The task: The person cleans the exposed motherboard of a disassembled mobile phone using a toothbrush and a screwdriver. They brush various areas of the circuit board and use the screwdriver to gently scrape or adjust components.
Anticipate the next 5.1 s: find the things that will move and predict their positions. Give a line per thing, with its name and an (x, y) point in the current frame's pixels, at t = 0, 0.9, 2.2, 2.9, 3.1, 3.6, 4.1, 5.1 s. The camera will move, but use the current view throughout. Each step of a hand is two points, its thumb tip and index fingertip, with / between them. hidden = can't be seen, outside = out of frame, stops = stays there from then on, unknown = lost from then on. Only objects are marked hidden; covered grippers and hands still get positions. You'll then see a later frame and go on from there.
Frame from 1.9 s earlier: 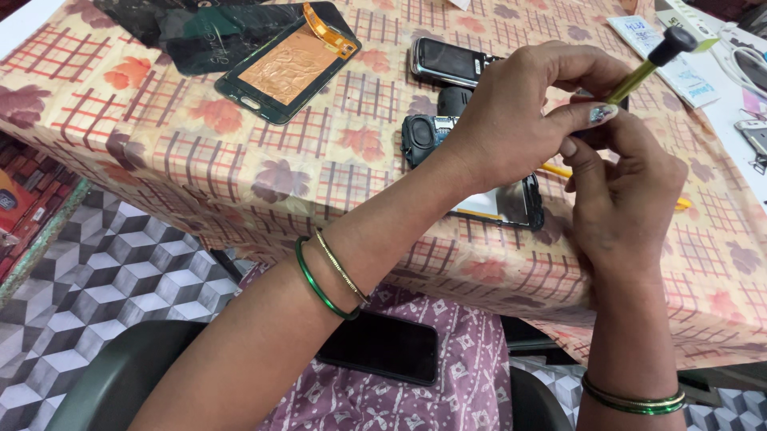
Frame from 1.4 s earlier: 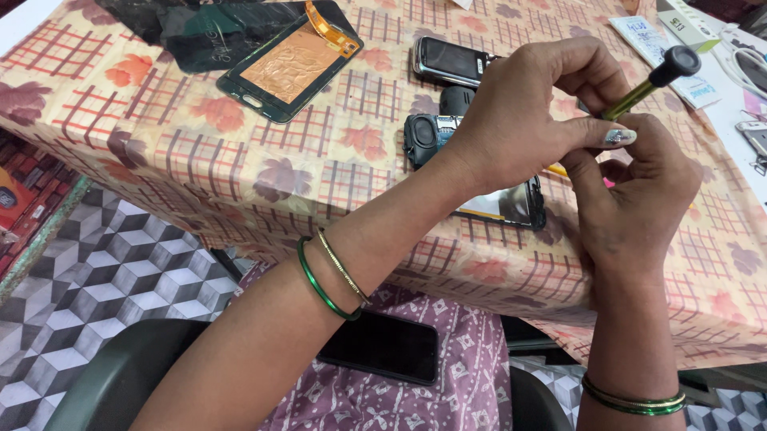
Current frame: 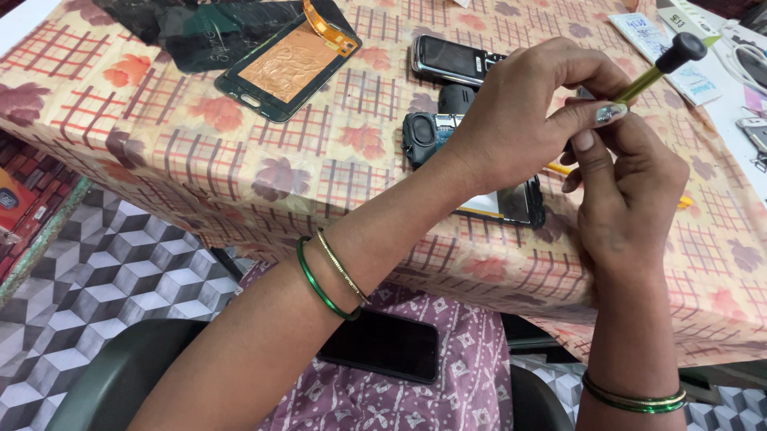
yellow-green screwdriver with black cap: (630, 92) (631, 97) (627, 106) (624, 102) (628, 108) (621, 90) (624, 100) (629, 93)
left hand: (602, 113)/(614, 88) (602, 112)/(623, 87) (617, 132)/(604, 101) (618, 130)/(609, 97) (619, 137)/(601, 105) (604, 109)/(613, 80) (619, 121)/(612, 100) (607, 104)/(622, 80)
right hand: (581, 130)/(575, 126) (575, 138)/(585, 113) (579, 135)/(609, 117) (577, 130)/(601, 110) (575, 138)/(603, 122) (585, 136)/(584, 124) (573, 136)/(595, 133) (579, 135)/(584, 135)

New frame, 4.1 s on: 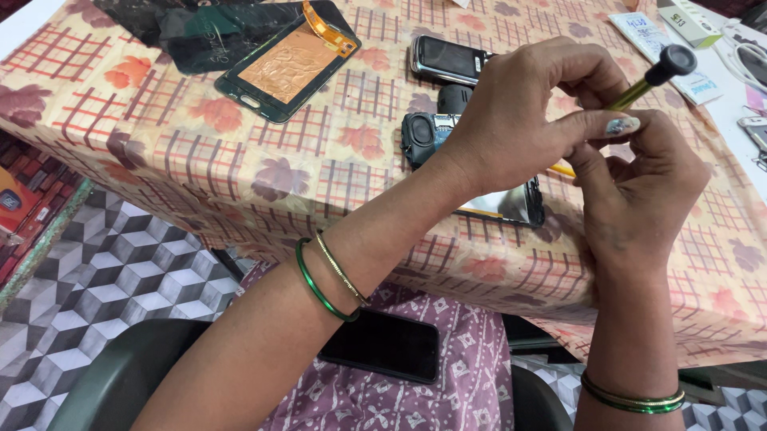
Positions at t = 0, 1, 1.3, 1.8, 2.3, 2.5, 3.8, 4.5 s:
left hand: (620, 119)/(613, 98) (609, 102)/(623, 77) (616, 117)/(627, 92) (604, 113)/(618, 85) (615, 127)/(607, 89) (618, 125)/(610, 89) (617, 123)/(607, 95) (617, 125)/(600, 96)
right hand: (574, 134)/(596, 131) (579, 134)/(585, 134) (580, 130)/(596, 123) (577, 134)/(589, 139) (574, 135)/(588, 137) (571, 138)/(586, 140) (570, 132)/(582, 144) (576, 132)/(590, 148)

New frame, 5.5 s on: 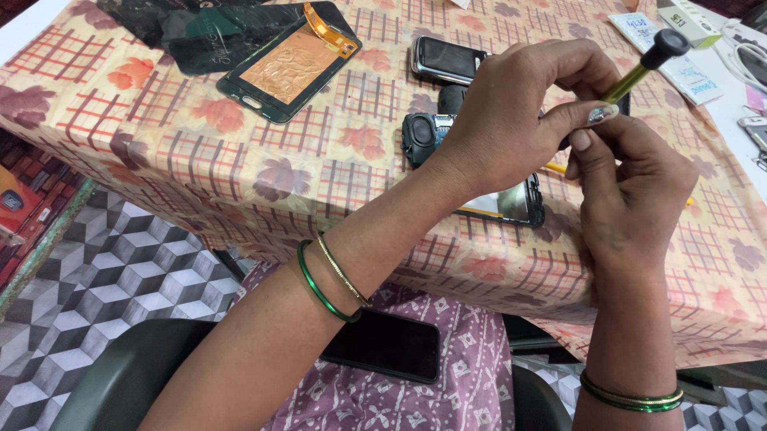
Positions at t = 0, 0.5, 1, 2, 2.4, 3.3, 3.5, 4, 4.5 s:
yellow-green screwdriver with black cap: (620, 89) (619, 93) (612, 88) (603, 90) (610, 83) (602, 85) (605, 86) (609, 79) (605, 90)
left hand: (597, 109)/(607, 88) (610, 124)/(599, 93) (595, 114)/(602, 88) (598, 116)/(589, 88) (599, 108)/(606, 78) (601, 108)/(605, 77) (599, 111)/(598, 83) (601, 96)/(614, 72) (609, 113)/(610, 86)
right hand: (579, 131)/(578, 128) (580, 129)/(593, 139) (577, 130)/(570, 140) (575, 139)/(570, 136) (573, 137)/(581, 133) (571, 135)/(574, 143) (573, 134)/(573, 143) (577, 132)/(572, 138) (573, 140)/(580, 138)

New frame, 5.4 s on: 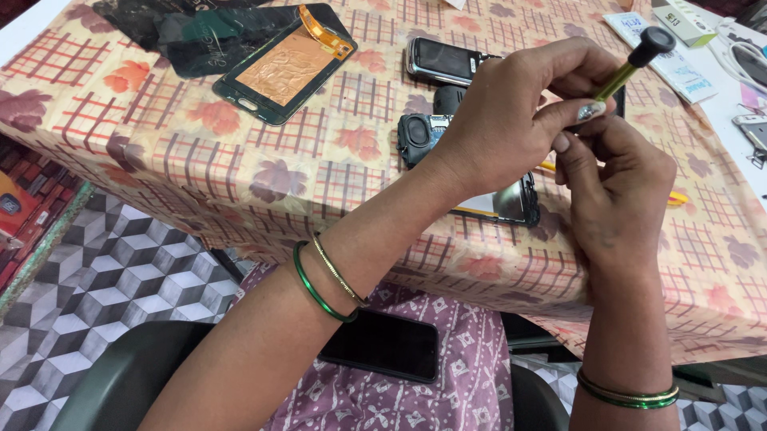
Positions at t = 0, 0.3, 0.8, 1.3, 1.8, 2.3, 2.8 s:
yellow-green screwdriver with black cap: (611, 85) (606, 96) (625, 104) (624, 103) (611, 109) (625, 105) (619, 108)
left hand: (588, 104)/(613, 72) (605, 130)/(595, 98) (604, 123)/(603, 97) (598, 125)/(628, 90) (611, 145)/(590, 108) (590, 116)/(612, 95) (603, 131)/(602, 107)
right hand: (563, 138)/(564, 141) (559, 146)/(566, 142) (565, 143)/(566, 138) (564, 134)/(555, 148) (567, 133)/(577, 119) (559, 130)/(563, 125) (566, 140)/(590, 117)

